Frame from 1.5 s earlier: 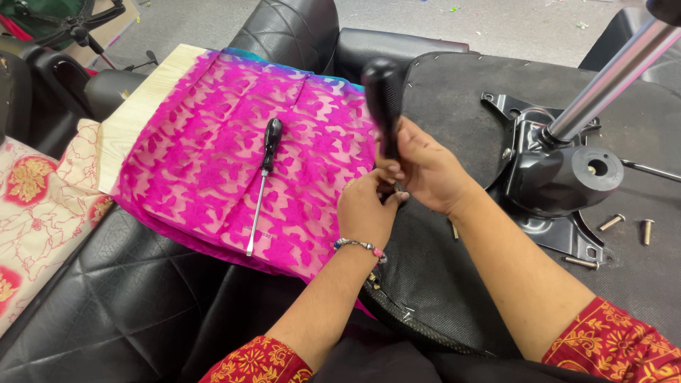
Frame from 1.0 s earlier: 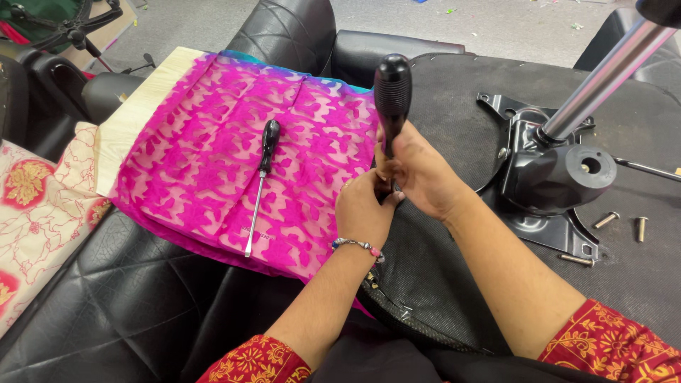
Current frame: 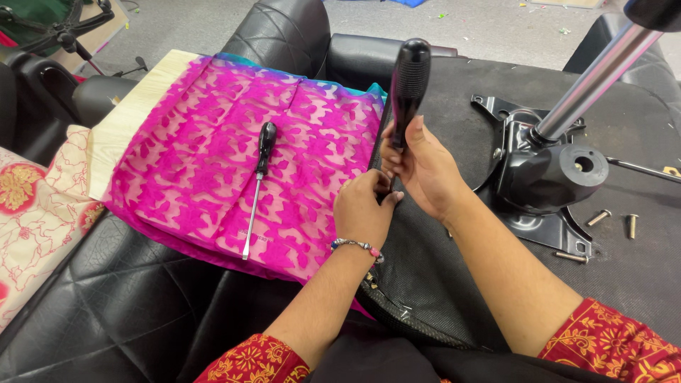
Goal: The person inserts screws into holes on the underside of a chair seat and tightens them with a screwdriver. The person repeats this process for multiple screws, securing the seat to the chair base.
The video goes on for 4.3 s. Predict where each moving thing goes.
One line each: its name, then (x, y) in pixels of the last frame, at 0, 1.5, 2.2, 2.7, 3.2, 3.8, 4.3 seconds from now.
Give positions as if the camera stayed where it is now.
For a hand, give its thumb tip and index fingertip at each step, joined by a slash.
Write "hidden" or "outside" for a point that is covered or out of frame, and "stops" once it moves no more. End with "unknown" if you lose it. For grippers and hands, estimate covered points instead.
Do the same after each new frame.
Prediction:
large screwdriver with ribbed black handle: (401, 128) (400, 134) (437, 146) (433, 182) (422, 167) (422, 167) (427, 180)
left hand: (399, 195)/(386, 186) (394, 197)/(385, 188) (397, 193)/(389, 190) (391, 194)/(388, 184) (382, 188)/(382, 179) (372, 191)/(368, 171) (393, 193)/(392, 187)
right hand: (424, 113)/(388, 136) (418, 123)/(392, 137) (421, 138)/(424, 150) (419, 183)/(439, 172) (384, 197)/(385, 189) (384, 197)/(403, 192) (407, 176)/(421, 155)

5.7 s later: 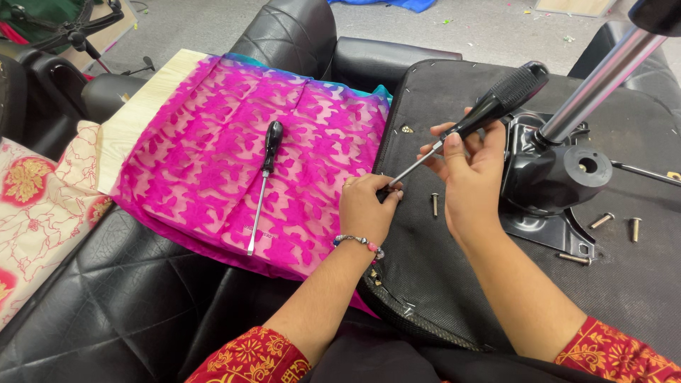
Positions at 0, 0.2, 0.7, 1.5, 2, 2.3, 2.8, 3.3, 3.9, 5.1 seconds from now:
large screwdriver with ribbed black handle: (464, 128) (459, 125) (428, 138) (424, 137) (412, 129) (408, 133) (398, 128) (400, 129) (399, 134) (439, 179)
right hand: (452, 134)/(468, 111) (438, 141)/(457, 115) (414, 152)/(430, 123) (402, 140)/(414, 133) (421, 125)/(401, 123) (438, 117)/(404, 134) (417, 121)/(395, 133) (394, 134)/(398, 127) (395, 140)/(394, 133) (437, 171)/(435, 184)

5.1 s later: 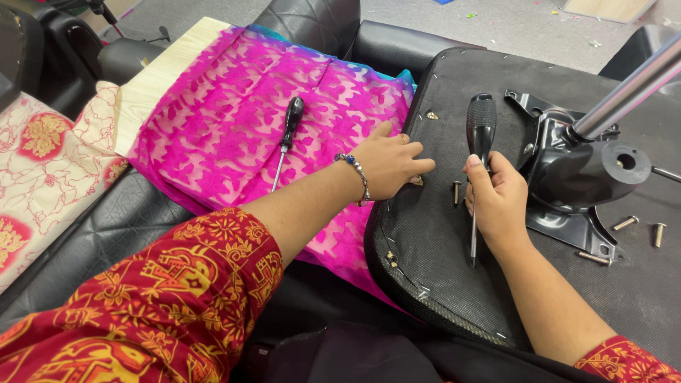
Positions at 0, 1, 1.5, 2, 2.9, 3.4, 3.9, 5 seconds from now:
left hand: (414, 183)/(424, 169) (420, 187)/(432, 168) (437, 170)/(413, 175) (419, 181)/(418, 170) (421, 181)/(413, 175) (436, 182)/(411, 185) (430, 179)/(420, 173) (433, 183)/(429, 168)

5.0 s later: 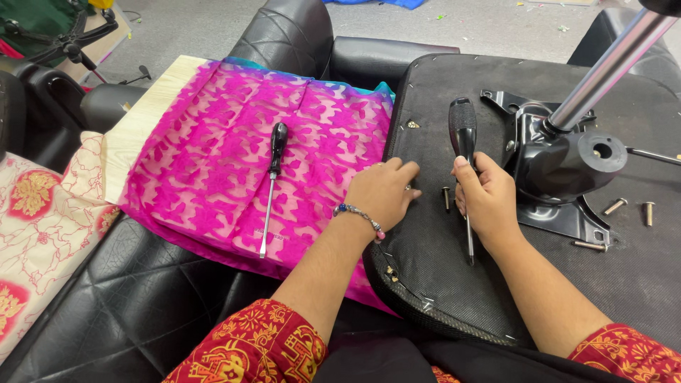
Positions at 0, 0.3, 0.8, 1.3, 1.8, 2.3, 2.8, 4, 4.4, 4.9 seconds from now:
large screwdriver with ribbed black handle: (466, 165) (466, 164) (465, 163) (466, 164) (467, 165) (470, 166) (470, 163) (473, 159) (479, 160) (480, 159)
left hand: (418, 191)/(414, 176) (412, 187)/(409, 185) (409, 187)/(414, 188) (421, 185)/(399, 175) (423, 191)/(401, 179) (418, 188)/(412, 186) (426, 190)/(418, 177) (413, 189)/(410, 186) (416, 191)/(401, 189) (417, 190)/(400, 186)
right hand: (458, 159)/(455, 177) (458, 159)/(454, 176) (458, 159)/(454, 178) (459, 159)/(456, 178) (460, 159)/(455, 177) (461, 159)/(457, 177) (463, 158)/(458, 176) (467, 155)/(461, 171) (476, 156)/(465, 170) (479, 151)/(469, 166)

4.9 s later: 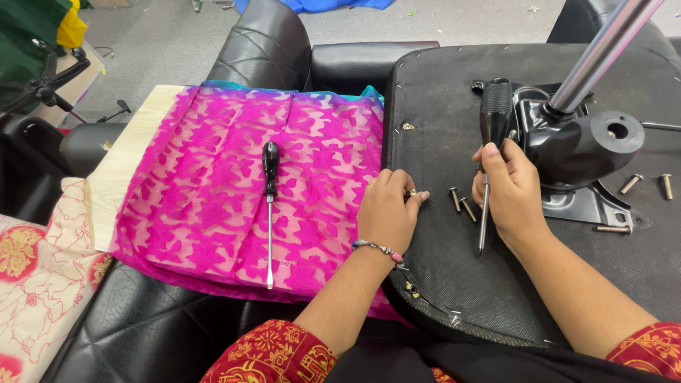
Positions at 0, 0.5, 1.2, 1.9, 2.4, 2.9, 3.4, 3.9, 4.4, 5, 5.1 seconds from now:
large screwdriver with ribbed black handle: (491, 154) (512, 142) (456, 117) (439, 121) (421, 126) (400, 131) (411, 115) (414, 116) (409, 119) (416, 111) (415, 113)
left hand: (426, 194)/(408, 193) (419, 190)/(421, 188) (420, 192)/(414, 186) (421, 191)/(413, 186) (427, 195)/(406, 192) (419, 194)/(408, 189) (425, 196)/(412, 184) (425, 195)/(410, 186) (423, 196)/(410, 185) (418, 194)/(412, 182) (417, 194)/(413, 180)
right hand: (489, 146)/(479, 163) (502, 139)/(491, 149) (440, 140)/(451, 118) (429, 145)/(434, 130) (442, 122)/(417, 129) (417, 139)/(398, 141) (438, 109)/(405, 130) (446, 102)/(411, 134) (439, 109)/(406, 136) (455, 92)/(415, 126) (450, 92)/(403, 123)

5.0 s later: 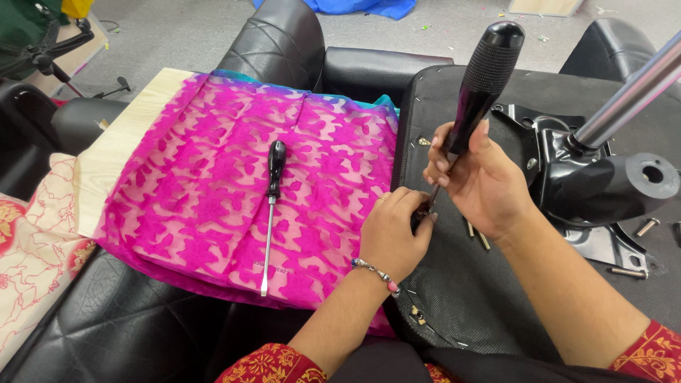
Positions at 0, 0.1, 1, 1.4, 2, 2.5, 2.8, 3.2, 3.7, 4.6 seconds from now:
large screwdriver with ribbed black handle: (460, 136) (459, 138) (461, 151) (454, 163) (466, 139) (470, 205) (481, 209) (496, 233) stops
right hand: (491, 118)/(442, 147) (486, 117)/(429, 143) (504, 119)/(442, 147) (488, 132)/(430, 148) (503, 112)/(458, 149) (459, 213)/(467, 198) (466, 217)/(473, 194) (418, 216)/(432, 214) (424, 210)/(428, 211) (422, 215)/(428, 206)

